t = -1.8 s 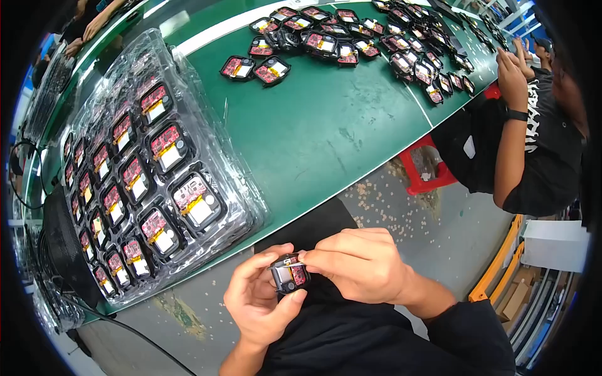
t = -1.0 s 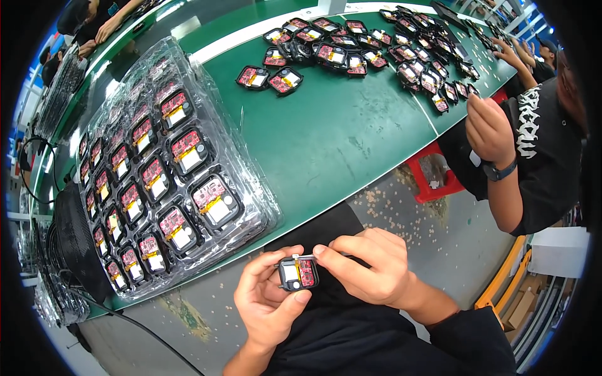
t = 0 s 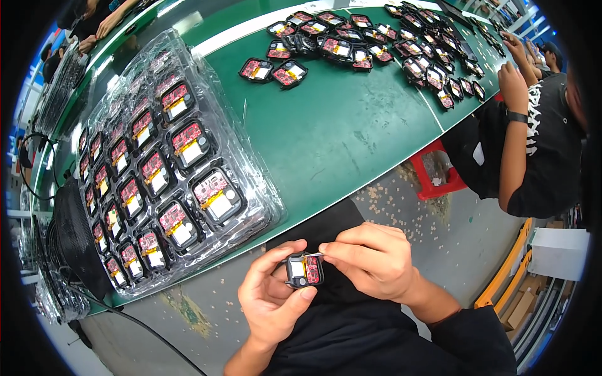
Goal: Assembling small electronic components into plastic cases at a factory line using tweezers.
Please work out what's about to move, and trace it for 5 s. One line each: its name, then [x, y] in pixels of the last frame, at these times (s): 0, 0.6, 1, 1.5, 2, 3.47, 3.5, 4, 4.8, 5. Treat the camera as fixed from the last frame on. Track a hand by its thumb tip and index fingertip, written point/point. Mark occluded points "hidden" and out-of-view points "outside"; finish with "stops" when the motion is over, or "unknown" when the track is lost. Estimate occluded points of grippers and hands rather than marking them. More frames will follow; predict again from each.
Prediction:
metal tweezers: [315, 254] [317, 251] [323, 256] [351, 115] [350, 116] [329, 112] [329, 112] [330, 111] [347, 112] [347, 112]
black case with red circuit board: [305, 270] [308, 267] [312, 278] hidden [92, 118] hidden hidden hidden [84, 135] [84, 135]
left hand: [314, 291]/[287, 245] [319, 287]/[292, 244] [325, 303]/[289, 255] [105, 157]/[78, 121] [122, 131]/[109, 128] [104, 141]/[107, 123] [104, 139]/[108, 122] [105, 137]/[109, 116] [95, 139]/[96, 120] [102, 185]/[98, 161]
right hand: [326, 259]/[327, 249] [333, 256]/[327, 245] [337, 257]/[332, 246] [351, 121]/[351, 112] [353, 122]/[352, 112] [336, 120]/[334, 112] [335, 121]/[334, 112] [342, 118]/[337, 113] [352, 119]/[350, 110] [349, 119]/[349, 110]

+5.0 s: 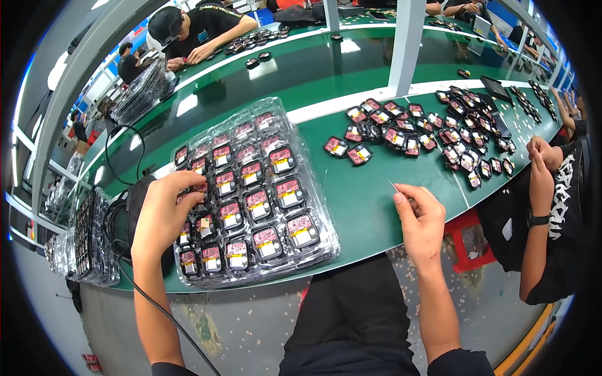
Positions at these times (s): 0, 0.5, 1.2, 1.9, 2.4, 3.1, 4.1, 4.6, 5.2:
metal tweezers: [396, 189] [385, 189] [446, 182] [437, 233] [378, 313] [373, 294] stops
black case with red circuit board: [474, 180] [474, 180] [474, 180] [423, 215] [365, 289] [357, 293] [357, 299] [359, 303] [360, 304]
left hand: [198, 197]/[200, 178] [187, 208]/[191, 190] [181, 201]/[190, 187] [351, 331]/[358, 325] [358, 298]/[355, 267] [363, 317]/[349, 278] [354, 317]/[352, 281] [357, 320]/[354, 284] [358, 320]/[355, 285]
right hand: [397, 195]/[398, 188] [390, 197]/[389, 189] [446, 189]/[452, 177] [418, 233]/[437, 198] [366, 302]/[384, 285] [373, 301]/[377, 287] [382, 302]/[378, 292] [385, 302]/[384, 292] [383, 307]/[381, 294]

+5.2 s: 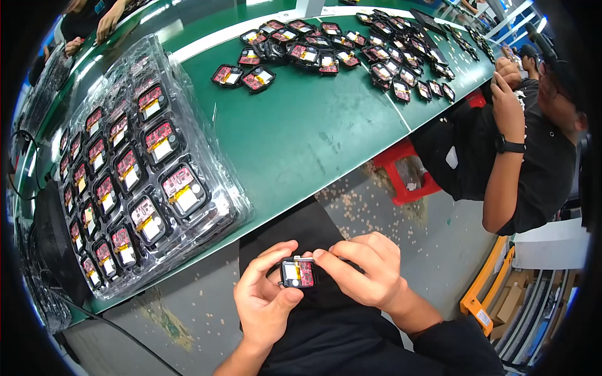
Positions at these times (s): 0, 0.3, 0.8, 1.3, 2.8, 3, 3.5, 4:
metal tweezers: [308, 258] [307, 259] [308, 260] [305, 263] [287, 144] [292, 139] [266, 143] [281, 131]
black case with red circuit board: [297, 273] [295, 273] [298, 272] [296, 276] [116, 102] [126, 93] hidden hidden
left hand: [302, 294]/[285, 247] [300, 294]/[281, 247] [307, 292]/[286, 248] [305, 295]/[284, 250] [112, 114]/[116, 101] [124, 106]/[127, 94] [107, 113]/[116, 102] [159, 144]/[141, 93]
right hand: [330, 267]/[322, 253] [319, 260]/[320, 252] [321, 260]/[319, 251] [325, 267]/[316, 253] [285, 150]/[288, 134] [292, 146]/[295, 131] [275, 150]/[276, 140] [290, 140]/[292, 129]

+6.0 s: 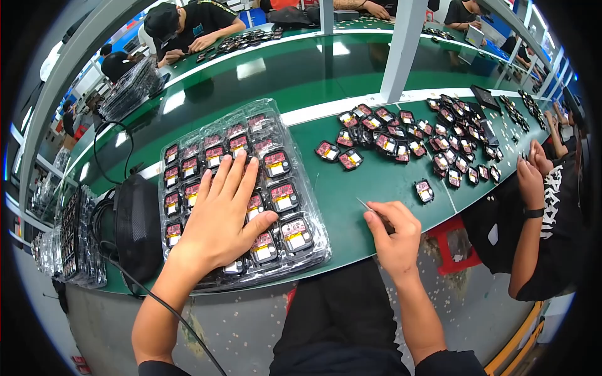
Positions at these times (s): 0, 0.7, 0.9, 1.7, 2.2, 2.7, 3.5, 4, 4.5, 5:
metal tweezers: [368, 207] [368, 207] [369, 208] [414, 201] [379, 336] [371, 343] [367, 334] [369, 305] [363, 278] [366, 290]
black case with red circuit board: [423, 191] [423, 191] [423, 191] [420, 198] [347, 325] [345, 330] [341, 324] [334, 313] [346, 309] [352, 306]
left hand: [270, 215]/[249, 161] [269, 224]/[248, 166] [271, 228]/[247, 173] [375, 368]/[386, 336] [330, 306]/[357, 319] [329, 328]/[358, 320] [330, 330]/[355, 307] [313, 328]/[336, 307] [334, 324]/[345, 297] [344, 323]/[342, 285]
right hand: [369, 213]/[372, 203] [368, 213]/[372, 203] [368, 213]/[372, 204] [414, 206]/[423, 195] [359, 332]/[349, 316] [361, 335]/[342, 323] [357, 328]/[347, 318] [370, 305]/[367, 287] [372, 292]/[370, 257] [367, 300]/[367, 284]

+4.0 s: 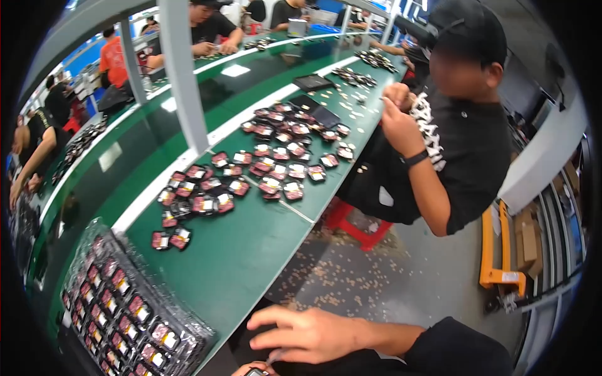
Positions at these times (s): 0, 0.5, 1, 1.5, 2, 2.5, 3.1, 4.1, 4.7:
metal tweezers: [275, 356] [260, 331] [269, 341] [281, 331] stops
black case with red circuit board: [257, 372] [266, 363] [264, 362] [257, 346] [267, 345] [266, 347] [264, 346] [268, 344] [271, 343]
left hand: outside/[263, 362] outside/[263, 350] outside/[249, 345] [279, 361]/[246, 327] [287, 358]/[258, 328] [286, 358]/[258, 329] [282, 356]/[256, 327] [283, 354]/[255, 327] [288, 353]/[257, 325]
right hand: [278, 354]/[258, 344] [282, 336]/[250, 313] [277, 348]/[266, 336] [288, 335]/[279, 323] stops

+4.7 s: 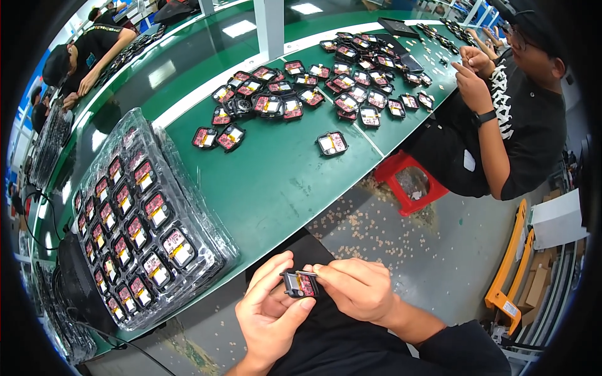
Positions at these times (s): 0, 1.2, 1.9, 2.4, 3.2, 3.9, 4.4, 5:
metal tweezers: [308, 273] [248, 163] [286, 144] [263, 153] [318, 154] [332, 200] [318, 260] [303, 319]
black case with red circuit board: [301, 284] [42, 233] [85, 177] hidden hidden [84, 188] stops
black case with red circuit board: [331, 144] [331, 144] [331, 144] [331, 144] [321, 138] [297, 180] [268, 240] [244, 308]
left hand: [312, 300]/[288, 259] [47, 225]/[36, 207] [89, 172]/[81, 173] [83, 187]/[82, 182] [79, 218]/[78, 200] [103, 223]/[91, 195] [124, 234]/[113, 213] [245, 339]/[197, 294]
right hand: [322, 276]/[318, 266] [274, 162]/[275, 160] [294, 147]/[290, 140] [280, 157]/[279, 149] [322, 157]/[326, 141] [309, 198]/[310, 169] [279, 261]/[278, 229] [261, 326]/[254, 288]

